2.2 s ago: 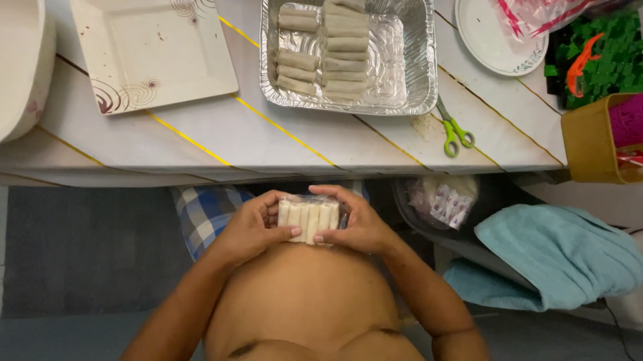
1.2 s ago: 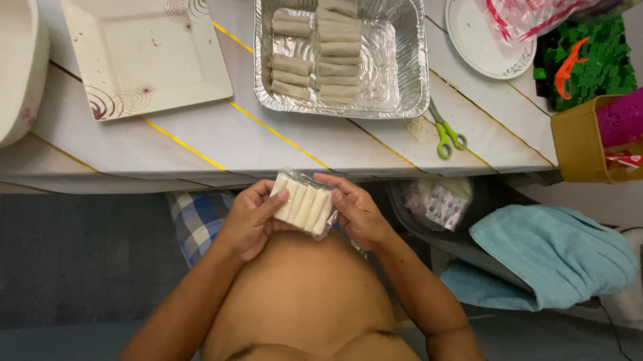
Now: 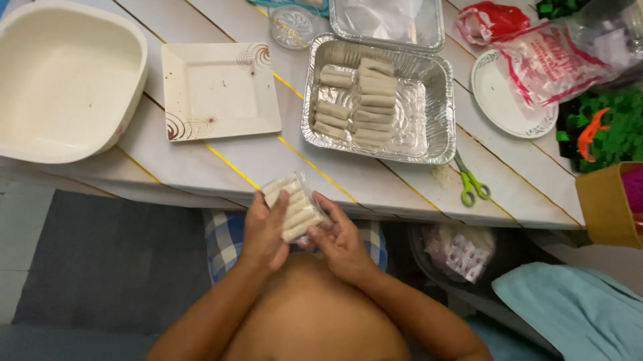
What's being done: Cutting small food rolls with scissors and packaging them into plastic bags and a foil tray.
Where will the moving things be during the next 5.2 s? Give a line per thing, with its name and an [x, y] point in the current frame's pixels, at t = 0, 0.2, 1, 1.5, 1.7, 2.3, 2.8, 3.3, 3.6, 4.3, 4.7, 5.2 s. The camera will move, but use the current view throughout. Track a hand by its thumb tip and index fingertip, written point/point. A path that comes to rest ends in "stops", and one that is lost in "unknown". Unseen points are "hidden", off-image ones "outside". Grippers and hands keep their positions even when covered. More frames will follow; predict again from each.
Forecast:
clear plastic bag of rolls: [294, 208] [271, 184] [221, 64] outside outside outside outside outside stops
left hand: [284, 192]/[281, 186] [258, 166]/[256, 163] [216, 15]/[214, 18] outside outside outside outside outside outside [254, 104]/[250, 89] [248, 115]/[246, 108] [248, 117]/[244, 111]
right hand: [309, 229]/[317, 192] [303, 230]/[307, 195] [391, 174]/[405, 160] [391, 164]/[415, 146] [391, 167]/[417, 150] [386, 178]/[411, 159] [381, 176]/[404, 159] [385, 160]/[406, 145] stops

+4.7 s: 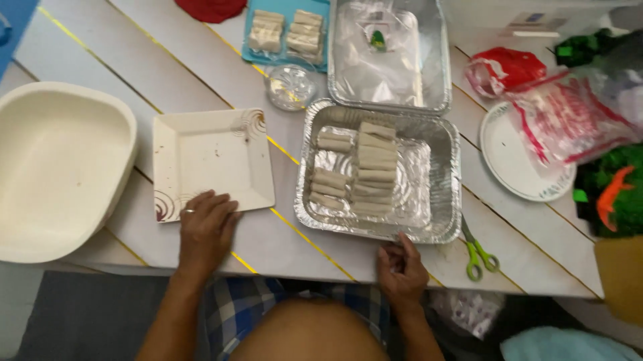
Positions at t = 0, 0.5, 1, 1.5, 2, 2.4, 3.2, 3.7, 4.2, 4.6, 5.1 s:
left hand: [237, 211]/[235, 204] [239, 207]/[234, 202] [236, 212]/[231, 207] [234, 214]/[227, 208] [232, 215]/[228, 206] [230, 216]/[226, 202] [326, 182]/[333, 171] [331, 186]/[340, 171] [330, 175]/[337, 168] [336, 169]/[342, 159] [332, 171]/[337, 166]

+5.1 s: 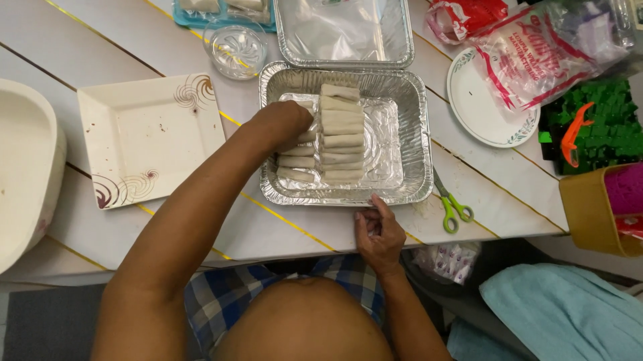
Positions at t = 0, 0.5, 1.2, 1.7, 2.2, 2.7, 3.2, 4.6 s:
left hand: [296, 140]/[301, 133] [294, 136]/[305, 135] [292, 135]/[302, 133] [302, 183]/[305, 138] [301, 176]/[304, 137] [301, 125]/[301, 103] [276, 98]/[275, 79] [286, 90]/[293, 90]

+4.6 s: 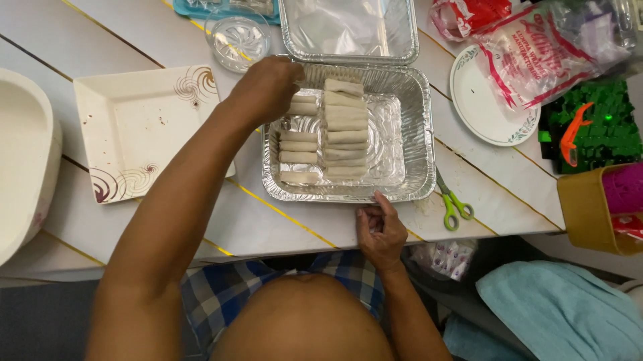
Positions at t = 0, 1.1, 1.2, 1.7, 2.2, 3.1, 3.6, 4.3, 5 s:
small pale food roll: [301, 109] [309, 110] [309, 110] [312, 118] [309, 128] stops
left hand: [290, 85]/[297, 84] [294, 101]/[296, 103] [293, 99]/[298, 103] [308, 116]/[312, 113] [300, 127]/[310, 124] [299, 121]/[311, 116] [297, 188]/[308, 118] [302, 167]/[299, 109] [295, 172]/[295, 110]

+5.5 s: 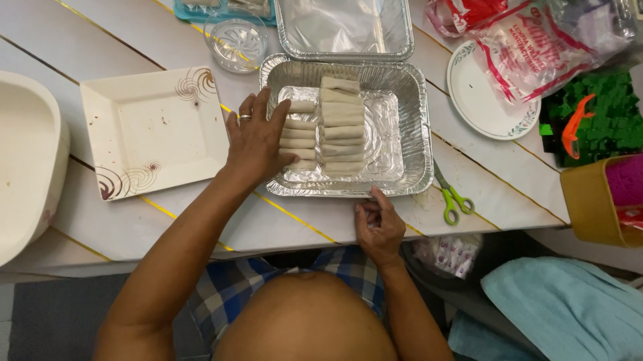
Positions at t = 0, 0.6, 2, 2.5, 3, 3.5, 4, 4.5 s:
small pale food roll: [297, 106] [297, 106] [308, 105] [294, 111] [270, 155] [288, 185] [308, 205] [293, 204]
left hand: [291, 163]/[286, 105] [292, 162]/[286, 101] [300, 110]/[301, 98] [299, 114]/[297, 104] [271, 150]/[273, 143] [291, 185]/[280, 172] [310, 208]/[296, 197] [299, 205]/[289, 189]
right hand: [360, 206]/[374, 188] [360, 206]/[373, 187] [360, 204]/[373, 186] [360, 206]/[375, 186] [380, 226]/[393, 189] [346, 234]/[363, 203] [311, 216]/[318, 194] [301, 229]/[317, 193]

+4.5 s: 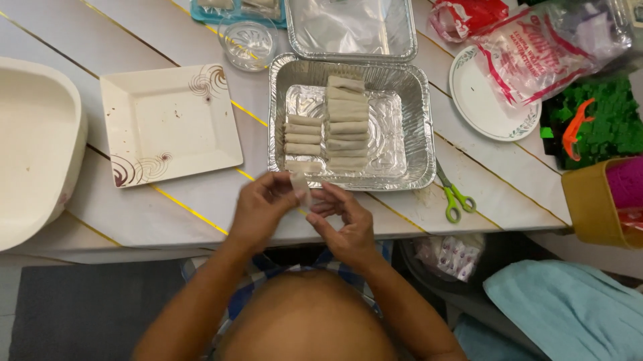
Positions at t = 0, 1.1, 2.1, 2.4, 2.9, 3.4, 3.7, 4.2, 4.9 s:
small pale food roll: [301, 192] [307, 148] [308, 149] [311, 146] [306, 175] [308, 195] [301, 170] [312, 156] [313, 156]
left hand: [306, 194]/[297, 179] [306, 142]/[311, 132] [305, 146]/[311, 137] [308, 153]/[310, 141] [309, 192]/[304, 169] [311, 212]/[305, 190] [303, 186]/[299, 163] [304, 162]/[310, 152] [307, 159]/[311, 152]
right hand: [308, 216]/[325, 182] [370, 206]/[389, 181] [368, 209]/[386, 184] [368, 211]/[386, 186] [338, 212]/[361, 186] [317, 202]/[325, 185] [331, 200]/[340, 179] [376, 195]/[390, 180] [377, 197]/[394, 180]

